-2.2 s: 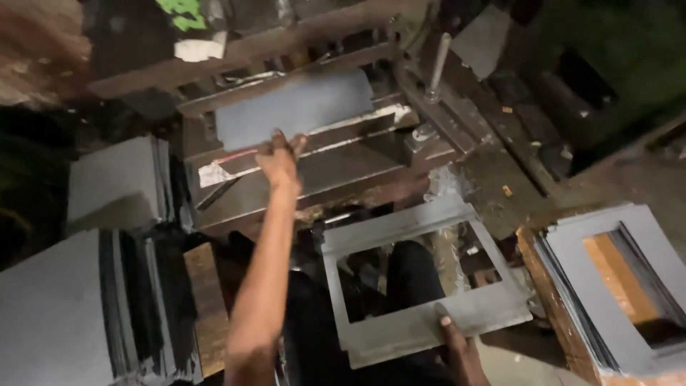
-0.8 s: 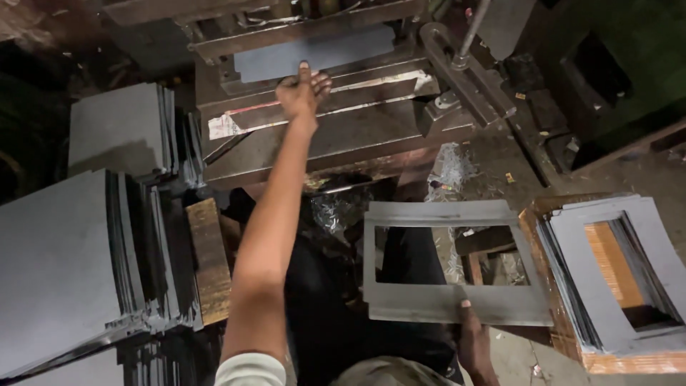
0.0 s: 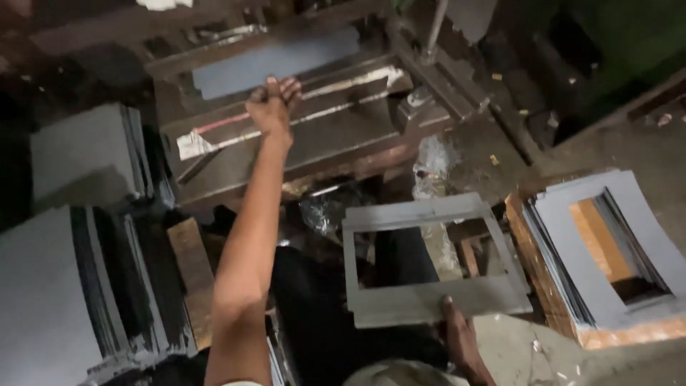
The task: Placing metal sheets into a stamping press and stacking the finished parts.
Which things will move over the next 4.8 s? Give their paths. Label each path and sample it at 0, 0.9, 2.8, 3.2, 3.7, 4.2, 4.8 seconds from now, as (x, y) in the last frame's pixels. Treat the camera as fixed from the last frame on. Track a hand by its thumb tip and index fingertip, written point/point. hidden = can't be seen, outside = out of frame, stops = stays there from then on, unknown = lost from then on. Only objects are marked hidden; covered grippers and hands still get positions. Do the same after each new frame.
grey metal sheet with window cutout: (431, 259) (605, 231) (618, 239) stops
grey metal sheet: (277, 62) (299, 49) (299, 49) (294, 63) (361, 160) (451, 214) (418, 234)
grey metal sheet: (43, 300) hidden hidden (236, 275) (228, 236) (292, 85) (288, 56)
left hand: (274, 77)/(280, 88) (321, 258)/(320, 255) unknown
right hand: (451, 300)/(442, 317) (602, 291)/(565, 288) (328, 114)/(329, 128) (306, 57)/(296, 90) (395, 199)/(375, 198) (475, 273)/(458, 271) (446, 275)/(443, 284)

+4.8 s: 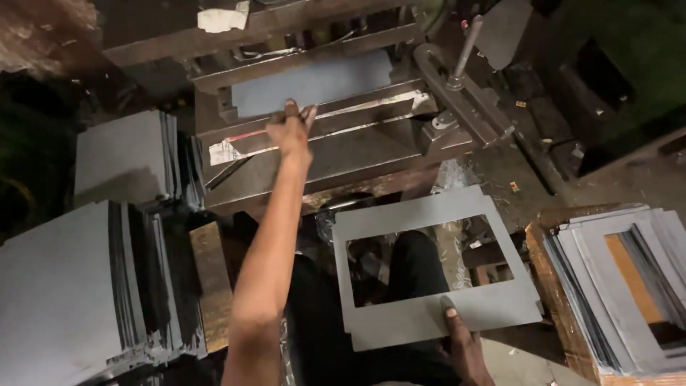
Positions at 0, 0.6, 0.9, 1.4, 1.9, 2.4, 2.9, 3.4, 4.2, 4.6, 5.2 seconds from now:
grey metal sheet: (429, 263) (433, 264) (451, 279) outside (653, 283) (637, 281) stops
grey metal sheet: (313, 84) (310, 78) (321, 68) (321, 68) (321, 68) (321, 68) (321, 68) (321, 68) (326, 86) (325, 98) (357, 149)
grey metal sheet: (56, 295) (56, 295) (56, 295) (56, 295) (56, 295) (56, 295) (51, 308) (35, 311) (282, 291) (275, 274) (274, 270)
left hand: (289, 100)/(293, 107) (291, 91)/(304, 101) (321, 134)/(329, 136) (340, 268)/(341, 263) (341, 271)/(343, 267) (348, 273)/(349, 266) (132, 243)/(53, 264) outside (264, 332)/(263, 320) (264, 318)/(254, 312) (262, 308)/(254, 297)
right hand: (455, 308)/(452, 315) (451, 305)/(442, 317) (476, 325)/(458, 325) (680, 320)/(619, 313) (572, 269)/(642, 257) (514, 269)/(554, 249) (377, 284)/(383, 267) (367, 266)/(368, 260) (337, 100)/(325, 126) (344, 136)/(334, 149) (380, 201)/(382, 193)

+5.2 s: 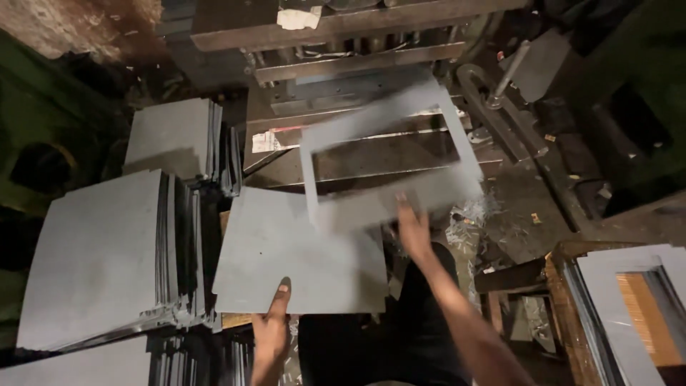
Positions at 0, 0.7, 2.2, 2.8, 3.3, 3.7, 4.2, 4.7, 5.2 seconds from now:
grey metal sheet: (388, 155) (482, 273) outside outside (685, 319) (663, 314) (615, 305) stops
grey metal sheet: (300, 253) (355, 105) (378, 78) (378, 78) (378, 78) (378, 78) (378, 78) (371, 87) (375, 137)
grey metal sheet: (91, 259) (91, 259) (91, 259) (91, 259) (91, 259) (124, 250) (8, 250) (309, 269) (299, 268)
left hand: (286, 286)/(277, 277) (341, 123)/(333, 123) (365, 270)/(365, 266) (366, 273)/(369, 269) (273, 215)/(263, 206) (207, 228)/(137, 225) outside (286, 306)/(281, 296) (282, 304)/(272, 300)
right hand: (406, 205)/(406, 199) (502, 337)/(491, 326) outside/(669, 358) (577, 301)/(651, 289) (504, 271)/(532, 258) (410, 281)/(419, 263) (396, 211)/(398, 211) (383, 82)/(367, 110) (401, 177)/(392, 188)

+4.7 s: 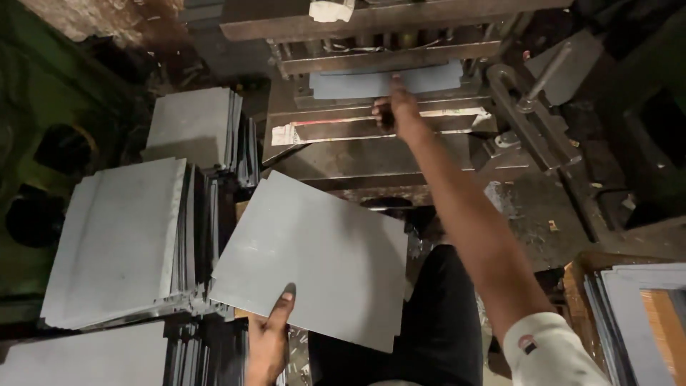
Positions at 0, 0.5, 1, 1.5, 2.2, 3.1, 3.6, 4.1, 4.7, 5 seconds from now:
grey metal sheet: (386, 79) (387, 131) (498, 281) (461, 289) (454, 291) outside outside stops
grey metal sheet: (313, 261) (304, 258) (363, 133) (375, 86) (383, 76) (395, 73) stops
grey metal sheet: (123, 238) (123, 238) (123, 238) (123, 238) (123, 238) (123, 238) (123, 238) (123, 238) (144, 221) (117, 210)
left hand: (288, 296)/(284, 285) (284, 292)/(275, 288) (344, 173)/(334, 169) (354, 101)/(353, 109) (373, 83)/(383, 95) (381, 263)/(382, 262) (376, 270)/(377, 268) (186, 181)/(167, 175) (123, 231)/(118, 224) (62, 292)/(75, 276)
right hand: (399, 75)/(380, 103) (411, 173)/(402, 184) (528, 343)/(509, 336) (485, 342)/(482, 337) (477, 348)/(483, 344) (639, 345)/(602, 345) (596, 313)/(656, 306) (496, 258)/(499, 252) (406, 270)/(410, 260) (414, 144)/(401, 159)

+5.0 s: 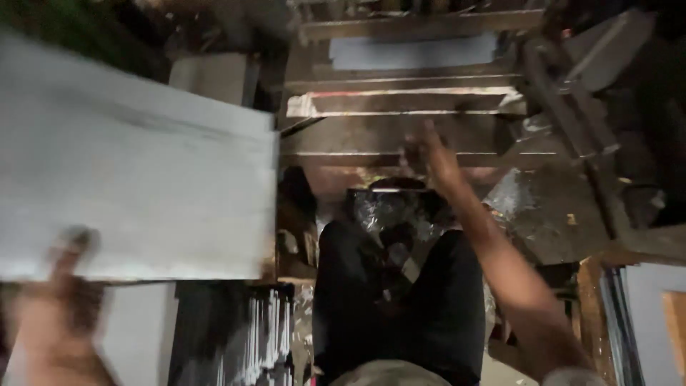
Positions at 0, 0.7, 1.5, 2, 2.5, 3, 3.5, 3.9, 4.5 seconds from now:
grey metal sheet: (413, 51) (411, 76) (507, 272) (471, 278) (497, 280) outside (674, 266) outside outside
grey metal sheet: (129, 177) (313, 233) (403, 77) (430, 45) (408, 83) stops
grey metal sheet: hidden (136, 203) (136, 203) (136, 203) (136, 203) (136, 203) (136, 203) (136, 203) (164, 197)
left hand: (76, 253)/(88, 238) (286, 265)/(281, 257) (375, 100)/(363, 109) (381, 61)/(384, 77) (411, 100)/(421, 107) (383, 248)/(385, 246) (364, 263)/(365, 256) (202, 153)/(180, 146) (154, 200)/(147, 190)
right hand: (429, 126)/(414, 141) (426, 107)/(406, 136) (518, 331)/(498, 326) (487, 326)/(487, 334) (504, 339)/(492, 335) outside/(679, 364) (589, 260)/(622, 248) (467, 267)/(481, 250) (417, 274)/(420, 262)

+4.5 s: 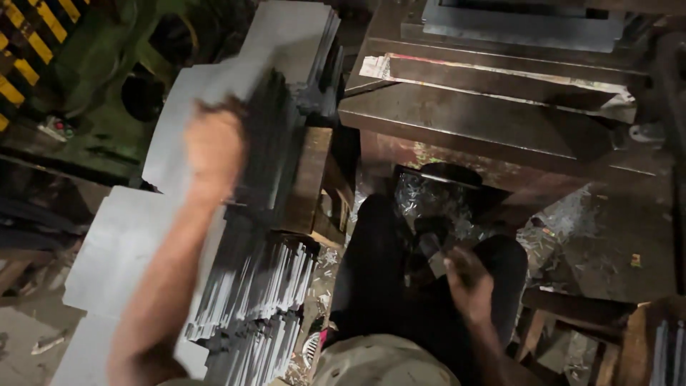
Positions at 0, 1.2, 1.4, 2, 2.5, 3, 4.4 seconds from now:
grey metal sheet: (523, 21) (530, 120) (570, 223) (577, 318) (511, 301) (565, 327) outside
grey metal sheet: (230, 123) (366, 193) (369, 172) (496, 59) (514, 34) (514, 27) (514, 27)
left hand: (223, 122)/(219, 111) (340, 223)/(339, 214) (345, 204)/(334, 194) (465, 76)/(446, 83) (488, 36)/(477, 52) (492, 120)/(499, 127) (412, 236)/(414, 230)
right hand: (449, 260)/(455, 250) (509, 195)/(516, 178) (531, 288)/(533, 277) (560, 384)/(567, 377) (510, 369)/(518, 356) outside/(541, 373) (592, 324)/(630, 327)

